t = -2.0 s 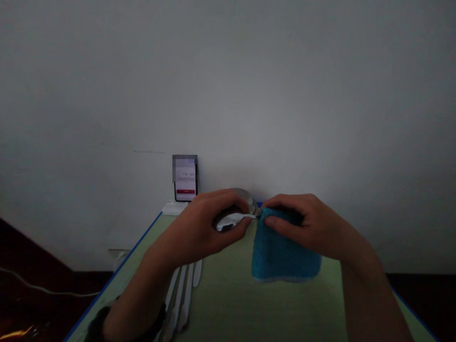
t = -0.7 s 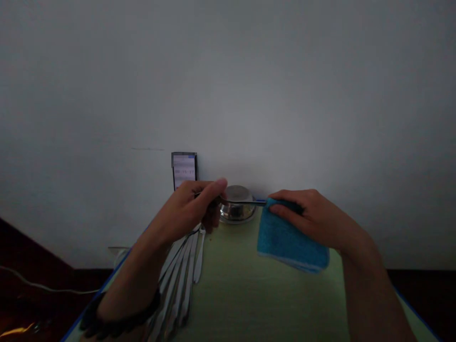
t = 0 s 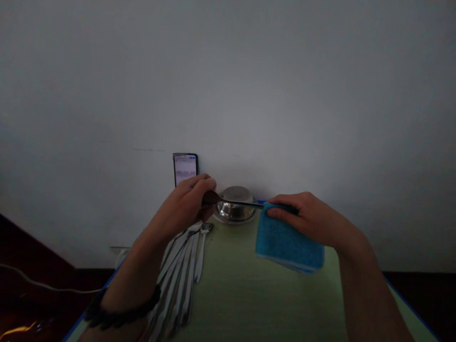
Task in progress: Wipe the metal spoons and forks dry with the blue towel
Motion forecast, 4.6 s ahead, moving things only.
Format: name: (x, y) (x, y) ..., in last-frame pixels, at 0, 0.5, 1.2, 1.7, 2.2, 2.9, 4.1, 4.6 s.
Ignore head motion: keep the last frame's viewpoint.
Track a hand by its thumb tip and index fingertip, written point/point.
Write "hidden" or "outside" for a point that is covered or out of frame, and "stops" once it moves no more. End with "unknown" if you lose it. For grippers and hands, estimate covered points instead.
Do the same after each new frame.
blue towel: (288, 241) (272, 246) (271, 231) (267, 223) (267, 213) (270, 202) (262, 201) (235, 212)
round-bowled metal spoon: (246, 203) (251, 211) (256, 200) (254, 198) (278, 222) (249, 199) (240, 203) (207, 193)
left hand: (218, 182)/(214, 196) (240, 188)/(241, 213) (238, 204)/(243, 195) (246, 206)/(247, 201) (244, 192)/(242, 193) (249, 209)/(244, 229) (245, 209)/(240, 233) (201, 195)/(199, 211)
right hand: (268, 211)/(261, 211) (254, 218)/(251, 219) (263, 209)/(260, 213) (261, 201)/(256, 202) (270, 183)/(268, 183) (279, 175)/(280, 167) (262, 180)/(261, 182) (233, 188)/(234, 192)

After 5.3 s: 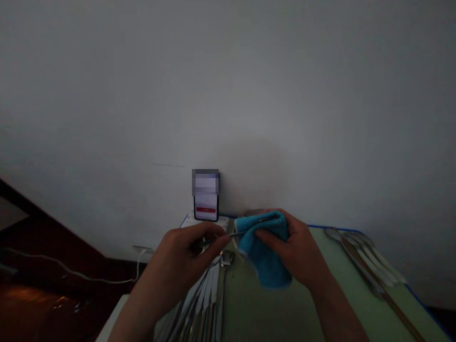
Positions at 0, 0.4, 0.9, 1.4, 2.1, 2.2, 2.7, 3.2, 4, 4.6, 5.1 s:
blue towel: (265, 249) (278, 255) (331, 297) outside outside outside outside outside outside outside outside
round-bowled metal spoon: (235, 234) (245, 244) (281, 255) (312, 295) (323, 297) (326, 295) (331, 310) (322, 323) (320, 295) (301, 303) (305, 307)
left hand: (229, 241)/(226, 243) (240, 255)/(238, 243) (254, 274)/(242, 288) (288, 309)/(282, 303) (281, 298)/(277, 301) (285, 301)/(280, 306) (303, 322)/(292, 313) (321, 329)/(318, 334) (299, 304)/(279, 314) (282, 314)/(253, 332) (282, 320)/(266, 321)
right hand: (257, 230)/(257, 218) (285, 223)/(283, 235) (329, 255)/(319, 247) (357, 314)/(343, 288) (387, 307)/(360, 286) (400, 304)/(370, 283) (395, 328)/(378, 296) outside/(327, 317) (404, 301)/(378, 267) (368, 304)/(342, 280) (361, 332)/(346, 270)

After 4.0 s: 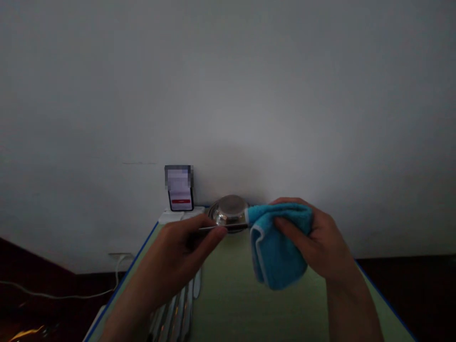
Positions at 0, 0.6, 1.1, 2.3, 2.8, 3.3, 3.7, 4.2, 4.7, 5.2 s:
blue towel: (279, 245) (261, 253) (262, 258) (240, 266) (254, 243) (271, 238) (273, 233) (253, 252) (250, 239) (252, 257)
round-bowled metal spoon: (239, 226) (228, 232) (228, 232) hidden (225, 222) (235, 221) (227, 223) (218, 236) (221, 222) (220, 246)
left hand: (226, 232)/(219, 245) (214, 238)/(200, 255) (211, 237)/(206, 244) (227, 248)/(216, 257) (206, 224)/(205, 232) (213, 229)/(211, 234) (206, 236)/(203, 239) (206, 236)/(203, 244) (207, 227)/(199, 242) (209, 253)/(203, 269)
right hand: (278, 218)/(271, 206) (262, 224)/(256, 218) (259, 240)/(252, 209) (237, 259)/(234, 253) (265, 214)/(259, 208) (268, 217)/(263, 209) (271, 219)/(263, 206) (246, 239)/(239, 223) (254, 214)/(249, 213) (245, 241)/(241, 233)

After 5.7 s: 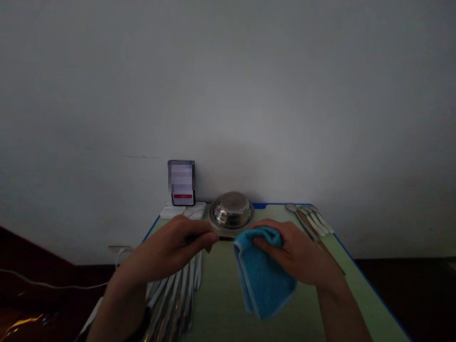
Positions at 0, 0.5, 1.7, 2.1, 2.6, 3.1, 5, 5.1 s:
blue towel: (264, 272) (278, 261) (255, 265) (236, 252) stops
round-bowled metal spoon: (228, 238) (245, 241) (224, 207) (287, 229) (335, 223) (305, 219) hidden (304, 217)
left hand: (218, 237)/(207, 253) (236, 239)/(222, 260) (210, 211)/(199, 230) (273, 232)/(262, 255) (299, 238)/(295, 242) (281, 239)/(282, 241) stops
right hand: (255, 237)/(244, 229) (266, 247)/(259, 240) (252, 250)/(246, 233) (286, 233)/(271, 225) (330, 213)/(321, 221) (301, 213)/(301, 209) unknown

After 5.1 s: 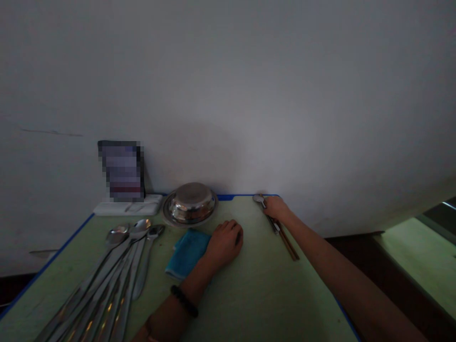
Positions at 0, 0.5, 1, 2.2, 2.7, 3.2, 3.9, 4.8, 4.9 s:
blue towel: (188, 254) (188, 254) (188, 254) (168, 265) (166, 274) (164, 284) hidden (232, 247) (246, 233)
round-bowled metal spoon: (268, 210) (268, 210) (268, 211) (264, 219) stops
long oval-bowled metal spoon: (105, 267) (105, 267) (105, 267) (89, 293) (64, 298) (62, 298) (153, 315) (173, 302) (172, 305)
left hand: (241, 235)/(242, 236) (242, 236)/(242, 235) (243, 235)/(242, 235) (125, 252)/(126, 244) (117, 242)/(120, 241) (114, 256)/(114, 267) (188, 260)/(194, 267) (185, 269)/(186, 279) (186, 270)/(187, 280)

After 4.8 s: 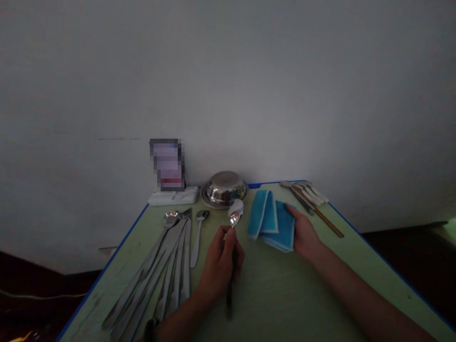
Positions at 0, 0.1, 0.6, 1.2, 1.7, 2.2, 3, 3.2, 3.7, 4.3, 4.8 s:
blue towel: (271, 221) (283, 209) (281, 218) (261, 239) (277, 218) (275, 227) (274, 221) (271, 223) (270, 224) (268, 221) (264, 224)
long oval-bowled metal spoon: (232, 255) (232, 257) (236, 265) (243, 254) (259, 248) (253, 243) (253, 233) (256, 240) (255, 247) stops
left hand: (236, 231)/(237, 242) (237, 231)/(238, 243) (249, 245)/(247, 246) (255, 248)/(252, 256) (262, 256)/(263, 254) (249, 240)/(256, 248) (250, 243)/(252, 231) (255, 251)/(259, 246) (254, 250)/(253, 268) (254, 248)/(257, 260) (252, 249)/(254, 261)
right hand: (283, 206)/(270, 208) (297, 199)/(284, 199) (302, 203)/(279, 197) (259, 238)/(257, 227) (286, 205)/(281, 206) (275, 213)/(277, 207) (284, 206)/(279, 206) (274, 215)/(275, 208) (282, 208)/(280, 220) (277, 209)/(274, 208) (273, 214)/(269, 212)

